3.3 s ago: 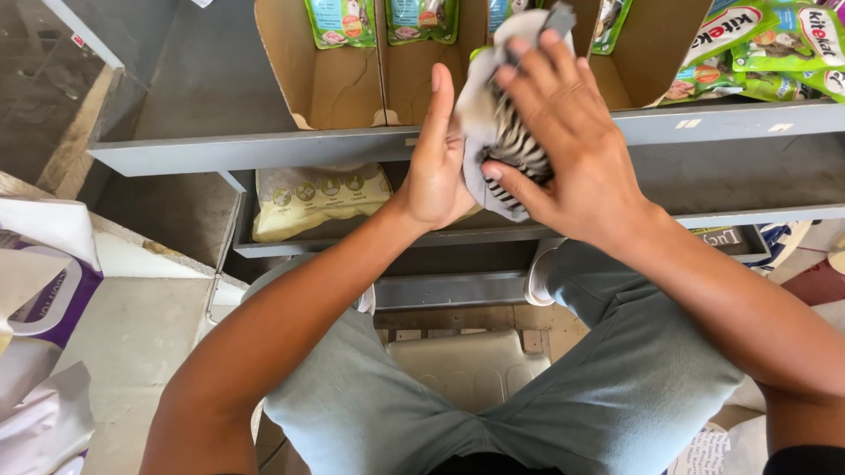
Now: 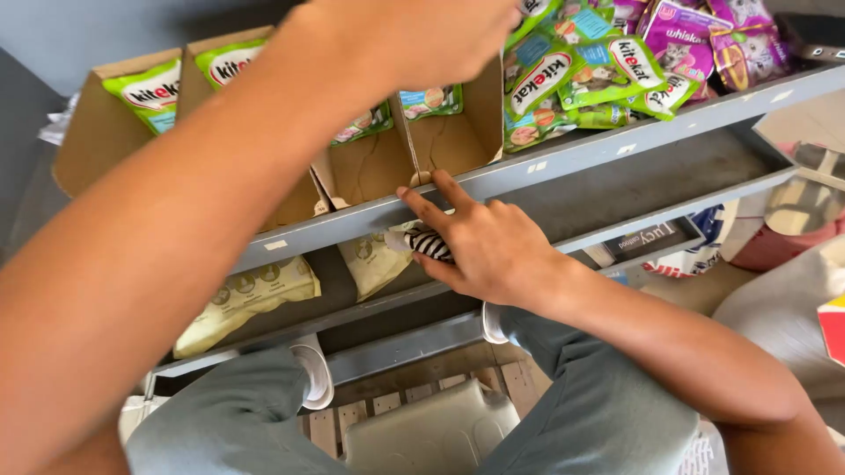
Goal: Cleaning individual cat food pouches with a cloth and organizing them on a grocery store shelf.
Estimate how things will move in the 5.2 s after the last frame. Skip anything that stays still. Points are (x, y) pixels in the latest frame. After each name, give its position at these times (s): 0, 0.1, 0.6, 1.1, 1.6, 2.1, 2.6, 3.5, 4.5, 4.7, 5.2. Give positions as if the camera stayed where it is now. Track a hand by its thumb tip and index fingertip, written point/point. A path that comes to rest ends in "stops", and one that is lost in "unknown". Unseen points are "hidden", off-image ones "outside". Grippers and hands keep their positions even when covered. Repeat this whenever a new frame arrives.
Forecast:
black-and-white striped cloth: (422, 243) (428, 244) (434, 248) (432, 247) (429, 246) (444, 226) (469, 160) (308, 202) (296, 197) (272, 208) (298, 186)
green Kitekat pouch: (610, 73) (610, 73) (610, 73) (624, 70) (611, 92) outside (284, 107) (273, 124) (263, 122) (292, 116) (282, 180)
left hand: (499, 26)/(482, 31) (546, 26)/(554, 17) (564, 60)/(596, 47) (613, 68)/(596, 47) (590, 80)/(593, 47) (643, 20)/(620, 1) (258, 117)/(284, 90) (162, 151)/(290, 127) (201, 160)/(301, 131) (192, 164)/(294, 135) (212, 168)/(298, 147)
right hand: (425, 260)/(399, 183) (429, 264)/(410, 187) (438, 264)/(433, 198) (432, 264)/(430, 222) (419, 263)/(426, 229) (422, 234)/(417, 190) (484, 97)/(478, 104) (334, 261)/(265, 212) (299, 241)/(254, 170) (278, 249)/(243, 168) (296, 206)/(270, 127)

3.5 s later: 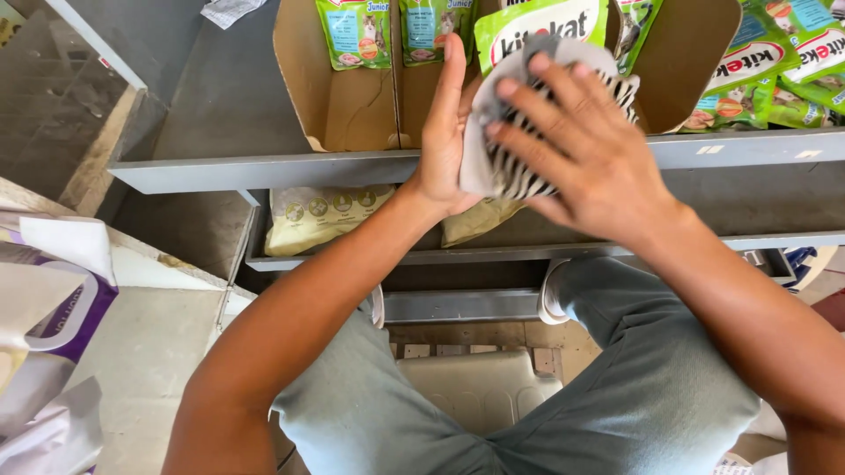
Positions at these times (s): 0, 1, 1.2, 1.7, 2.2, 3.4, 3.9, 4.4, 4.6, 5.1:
black-and-white striped cloth: (528, 132) (533, 123) (513, 129) (537, 113) (504, 142) (516, 150) (530, 120) (527, 113) (510, 131) (509, 147)
green Kitekat pouch: (539, 46) (508, 45) (543, 44) (499, 108) (528, 42) (529, 58) (499, 75) (497, 168) (559, 51) (498, 56)
left hand: (440, 53)/(546, 53) (450, 71)/(535, 62) (444, 73)/(529, 64) (450, 81)/(526, 77) (424, 61)/(530, 69) (448, 76)/(532, 64) (456, 72)/(535, 59) (455, 77)/(534, 61) (445, 76)/(528, 60) (456, 66)/(506, 56)
right hand: (523, 195)/(493, 133) (510, 167)/(510, 88) (495, 170)/(508, 83) (521, 133)/(541, 48) (490, 199)/(481, 125) (491, 206)/(483, 129) (513, 138)/(537, 63) (511, 159)/(514, 79) (502, 200)/(485, 118) (499, 171)/(517, 98)

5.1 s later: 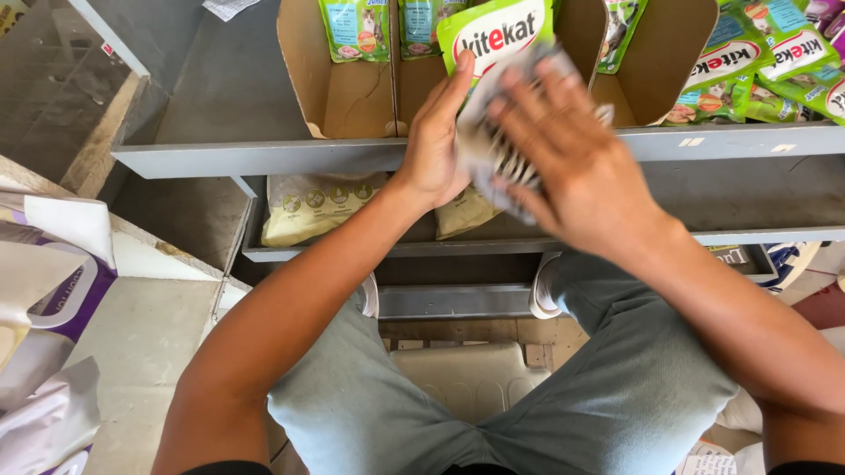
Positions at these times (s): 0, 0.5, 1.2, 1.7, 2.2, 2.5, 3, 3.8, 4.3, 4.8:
black-and-white striped cloth: (508, 139) (523, 114) (517, 138) (541, 110) (501, 166) (506, 159) (531, 118) (522, 133) (510, 157) (530, 124)
green Kitekat pouch: (499, 50) (492, 57) (520, 49) (503, 77) (506, 65) (506, 61) (513, 47) (498, 48) (508, 56) (502, 54)
left hand: (457, 59)/(506, 51) (462, 60)/(518, 51) (430, 56)/(528, 56) (445, 57)/(543, 55) (447, 58)/(518, 49) (466, 64)/(516, 58) (445, 54)/(528, 44) (454, 46)/(526, 38) (471, 51)/(539, 41) (466, 59)/(531, 45)
right hand: (499, 162)/(517, 91) (504, 171)/(496, 100) (510, 162)/(514, 86) (514, 158)/(517, 86) (490, 213)/(478, 143) (495, 205)/(480, 138) (514, 162)/(514, 88) (509, 188)/(501, 116) (497, 201)/(486, 128) (520, 159)/(522, 86)

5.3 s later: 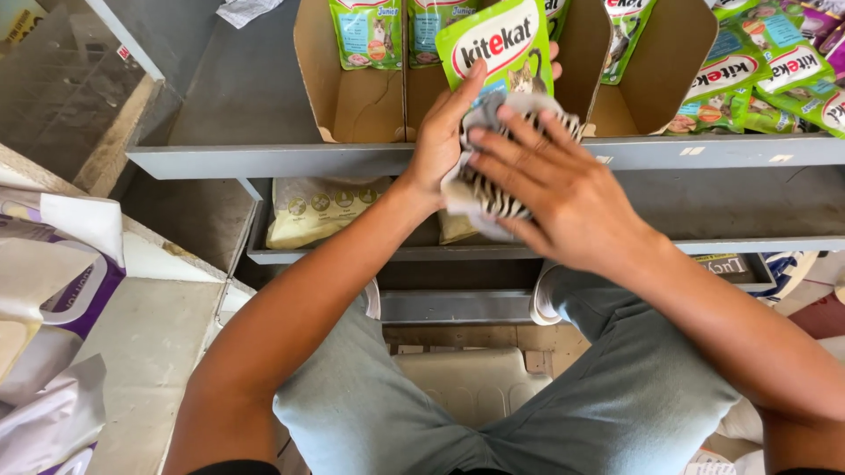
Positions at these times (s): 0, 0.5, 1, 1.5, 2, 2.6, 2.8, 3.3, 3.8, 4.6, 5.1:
black-and-white striped cloth: (499, 169) (521, 153) (513, 156) (507, 159) (522, 149) (520, 146) (549, 132) (532, 133) (510, 157) (514, 152) (517, 152)
green Kitekat pouch: (499, 73) (497, 71) (495, 69) (498, 71) (487, 76) (481, 78) (477, 83) (476, 82) (485, 77) (483, 70) (482, 69)
left hand: (470, 59)/(529, 50) (476, 62)/(532, 49) (463, 56)/(527, 45) (468, 61)/(534, 53) (441, 55)/(514, 47) (427, 54)/(499, 55) (415, 51)/(480, 42) (417, 55)/(505, 46) (413, 49)/(507, 48) (415, 42)/(510, 35) (407, 39)/(510, 31)
right hand: (492, 223)/(473, 161) (517, 175)/(528, 108) (505, 207)/(494, 145) (501, 201)/(496, 132) (511, 193)/(502, 138) (515, 199)/(500, 136) (536, 149)/(543, 92) (526, 171)/(524, 100) (517, 208)/(493, 145) (509, 189)/(512, 119) (514, 198)/(502, 132)

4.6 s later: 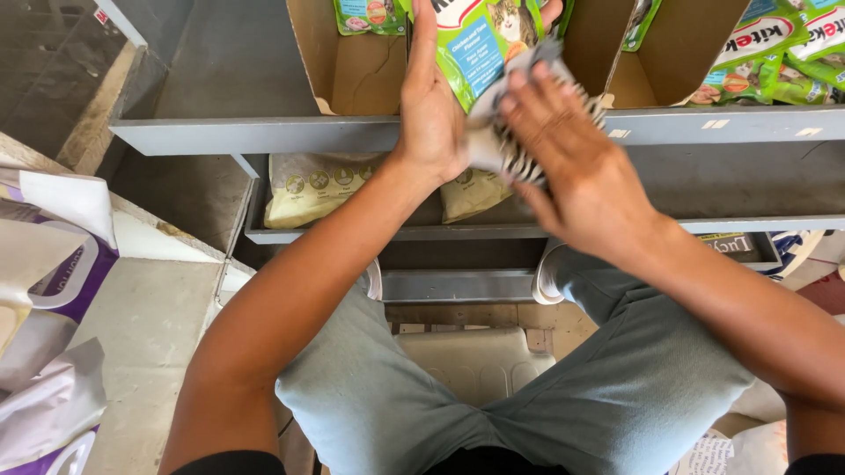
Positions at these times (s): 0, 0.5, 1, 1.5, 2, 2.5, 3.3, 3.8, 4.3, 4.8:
black-and-white striped cloth: (518, 125) (521, 126) (518, 102) (515, 131) (530, 108) (522, 126) (523, 128) (551, 111) (534, 117) (524, 122)
green Kitekat pouch: (486, 34) (485, 33) (507, 20) (515, 36) (493, 35) (549, 24) (524, 35) (527, 39) (610, 36) (505, 32)
left hand: (411, 2)/outside outside (426, 16)/(539, 9) (445, 21)/(525, 1) (413, 5)/outside (464, 29)/(550, 25) (437, 28)/(539, 16) (457, 28)/(551, 25) (475, 47)/(561, 32) (402, 7)/(529, 3)
right hand: (511, 166)/(516, 89) (517, 176)/(505, 103) (528, 173)/(495, 105) (510, 185)/(495, 103) (529, 158)/(521, 93) (518, 183)/(502, 108) (519, 145)/(541, 67) (530, 143)/(543, 62) (523, 176)/(509, 90) (516, 156)/(520, 76)

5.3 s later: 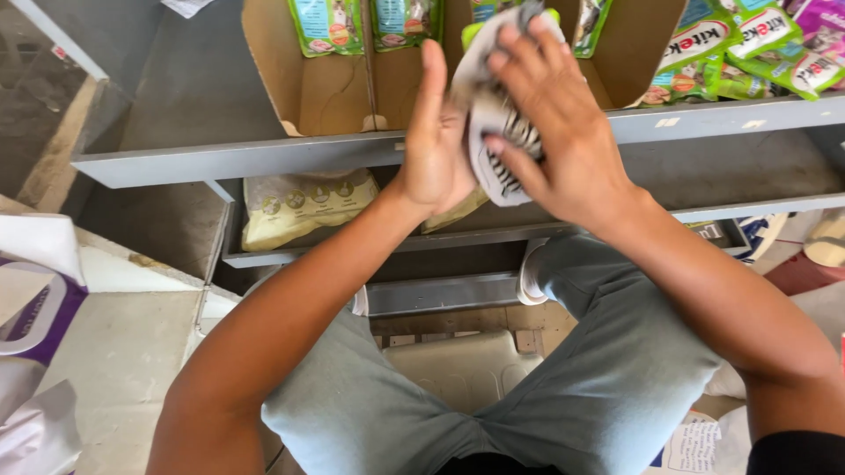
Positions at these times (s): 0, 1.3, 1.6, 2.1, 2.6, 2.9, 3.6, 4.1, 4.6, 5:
black-and-white striped cloth: (504, 116) (530, 91) (525, 93) (514, 94) (493, 127) (493, 115) (515, 94) (502, 117) (493, 132) (499, 106)
green Kitekat pouch: (475, 36) (482, 64) (486, 34) (485, 36) (532, 30) (528, 15) (482, 33) (478, 22) (501, 29) (470, 23)
left hand: (421, 55)/(520, 48) (428, 55)/(524, 46) (421, 56)/(521, 45) (427, 58)/(526, 46) (415, 63)/(512, 42) (411, 55)/(512, 41) (421, 58)/(513, 47) (443, 54)/(491, 43) (451, 63)/(500, 51) (447, 56)/(490, 47)
right hand: (488, 160)/(489, 82) (494, 135)/(511, 47) (509, 125)/(515, 47) (498, 144)/(502, 64) (481, 181)/(469, 103) (483, 165)/(475, 95) (501, 128)/(507, 54) (489, 167)/(479, 102) (481, 175)/(473, 108) (492, 147)/(487, 82)

